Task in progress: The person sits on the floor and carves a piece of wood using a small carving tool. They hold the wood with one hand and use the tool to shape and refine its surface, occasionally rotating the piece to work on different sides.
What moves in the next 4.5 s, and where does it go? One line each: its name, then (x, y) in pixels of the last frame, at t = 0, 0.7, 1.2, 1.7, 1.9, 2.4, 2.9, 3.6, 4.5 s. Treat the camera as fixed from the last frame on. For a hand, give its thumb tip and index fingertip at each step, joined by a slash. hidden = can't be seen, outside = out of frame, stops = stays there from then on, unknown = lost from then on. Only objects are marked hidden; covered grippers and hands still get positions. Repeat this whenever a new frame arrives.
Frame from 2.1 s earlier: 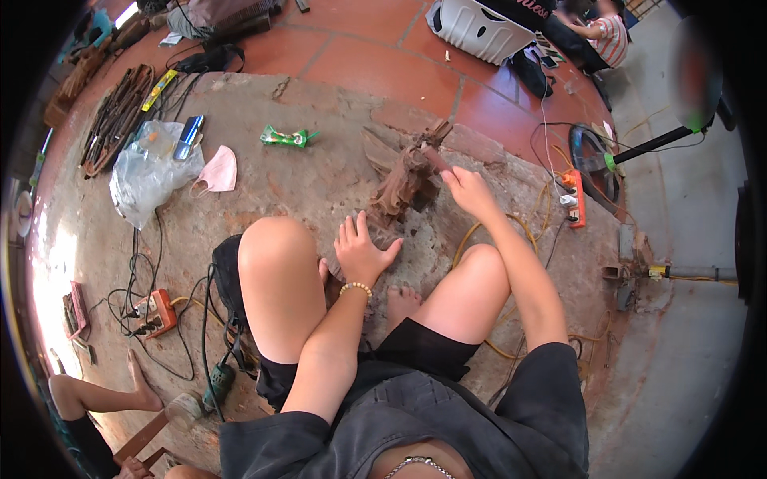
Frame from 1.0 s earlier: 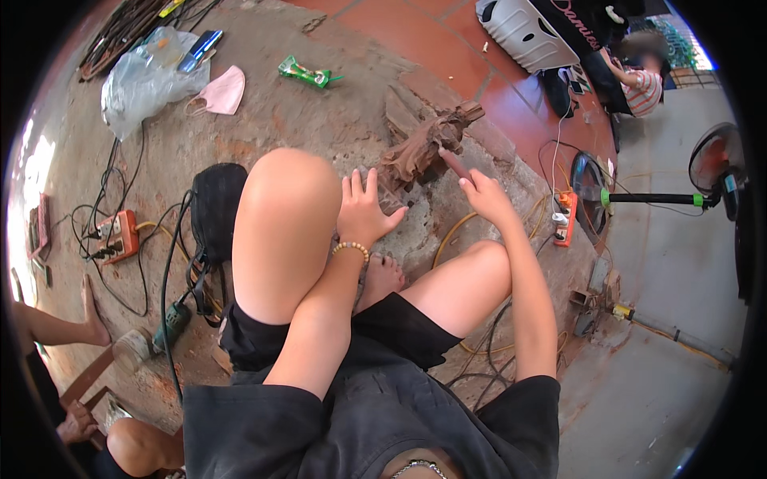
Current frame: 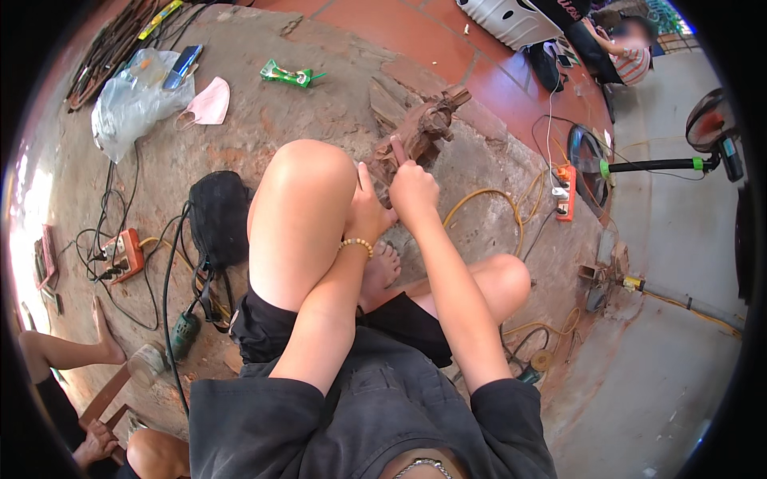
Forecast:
reddish-brown stick-shaped hand tool: (399, 152) (402, 160) (385, 151) (393, 164) (392, 163) (390, 158) (392, 166) (395, 169) (407, 169)
left hand: (399, 201)/(363, 166) (388, 206)/(362, 160) (376, 198)/(345, 149) (387, 198)/(357, 159) (383, 196)/(354, 159) (382, 191)/(359, 154) (383, 203)/(362, 162) stops
right hand: (402, 176)/(409, 175) (401, 177)/(406, 183) (378, 166)/(386, 169) (393, 178)/(398, 182) (389, 179)/(394, 183) (389, 173)/(393, 176) (390, 182)/(395, 185) (398, 181)/(405, 182) (407, 192)/(416, 169)

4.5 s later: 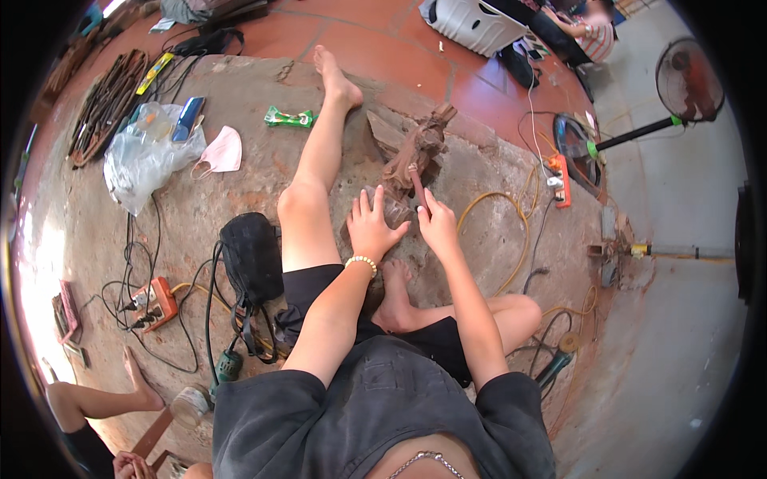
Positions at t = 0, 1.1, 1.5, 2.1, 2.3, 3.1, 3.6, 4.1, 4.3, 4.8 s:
reddish-brown stick-shaped hand tool: (418, 188) (410, 160) (412, 176) (423, 157) (425, 161) (427, 154) (434, 161) (413, 174) (429, 159) (422, 157)
left hand: (404, 225)/(378, 187) (407, 227)/(380, 188) (413, 233)/(387, 196) (415, 234)/(391, 198) (418, 235)/(395, 200) (421, 238)/(399, 203) (422, 236)/(399, 202) (418, 233)/(393, 199) stops
right hand: (421, 208)/(426, 187) (422, 181)/(418, 162) (435, 183)/(423, 170) (443, 174)/(426, 166) (447, 177)/(431, 168) (446, 172)/(431, 166) (447, 183)/(437, 165) (436, 181)/(423, 173) (437, 175)/(427, 166) (436, 172)/(432, 165)

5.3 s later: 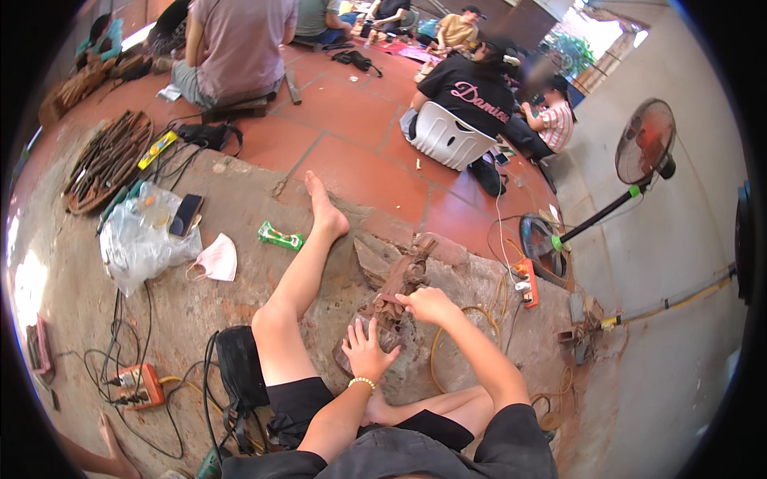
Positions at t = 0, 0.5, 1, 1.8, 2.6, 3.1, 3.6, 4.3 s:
reddish-brown stick-shaped hand tool: (393, 298) (379, 293) (384, 276) (374, 292) (387, 276) (384, 280) (373, 292) (372, 294)
right hand: (408, 308)/(398, 298) (396, 307)/(390, 303) (392, 294)/(388, 288) (387, 297)/(386, 288) (395, 296)/(391, 294) (398, 298)/(392, 292) (394, 298)/(383, 292) (393, 304)/(377, 297)

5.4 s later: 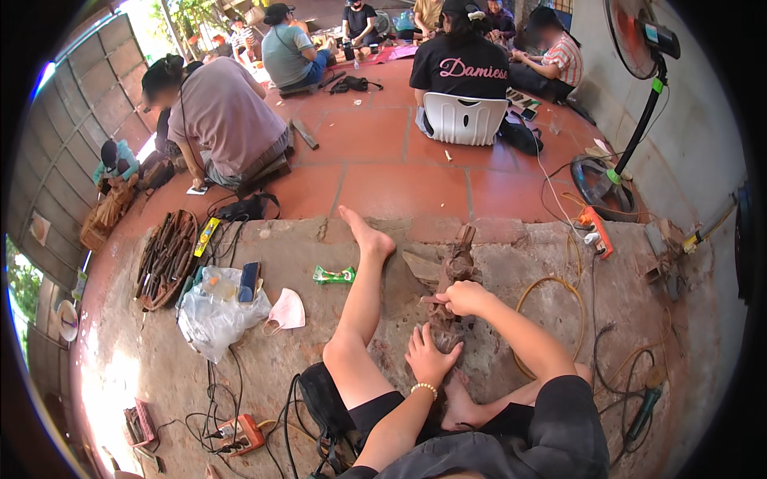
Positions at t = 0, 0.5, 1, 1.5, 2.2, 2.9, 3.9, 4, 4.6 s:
reddish-brown stick-shaped hand tool: (431, 299) (435, 297) (438, 289) (443, 294) (444, 301) (453, 292) (447, 280) (448, 280) (450, 288)
right hand: (448, 301)/(446, 299) (456, 300)/(448, 297) (454, 301)/(445, 291) (458, 293)/(450, 287) (464, 303)/(455, 301) (465, 301)/(454, 300) (464, 301)/(448, 298) (468, 290)/(451, 287) (475, 298)/(452, 286)

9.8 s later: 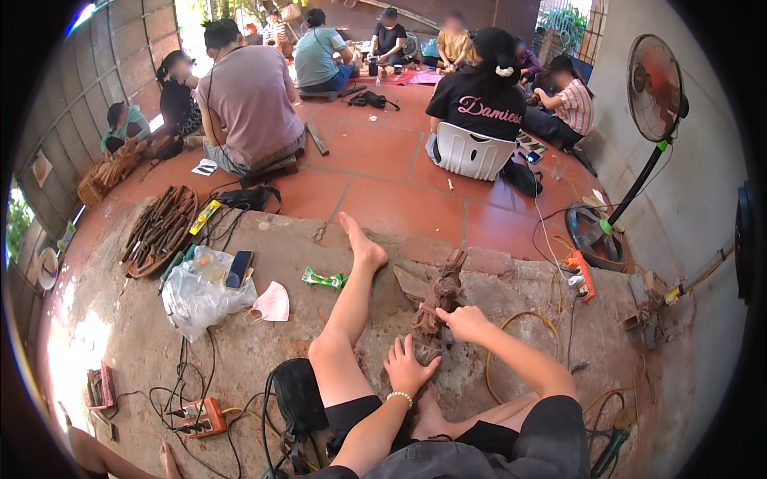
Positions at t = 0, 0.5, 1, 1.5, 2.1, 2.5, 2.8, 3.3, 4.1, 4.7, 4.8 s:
right hand: (450, 326)/(436, 314) (455, 318)/(439, 307) (453, 309)/(441, 300) (456, 305)/(446, 296) (450, 326)/(438, 316) (452, 318)/(441, 307) (448, 326)/(434, 317) (448, 323)/(436, 314) (452, 314)/(436, 303) (454, 307)/(437, 301) (451, 317)/(434, 310)

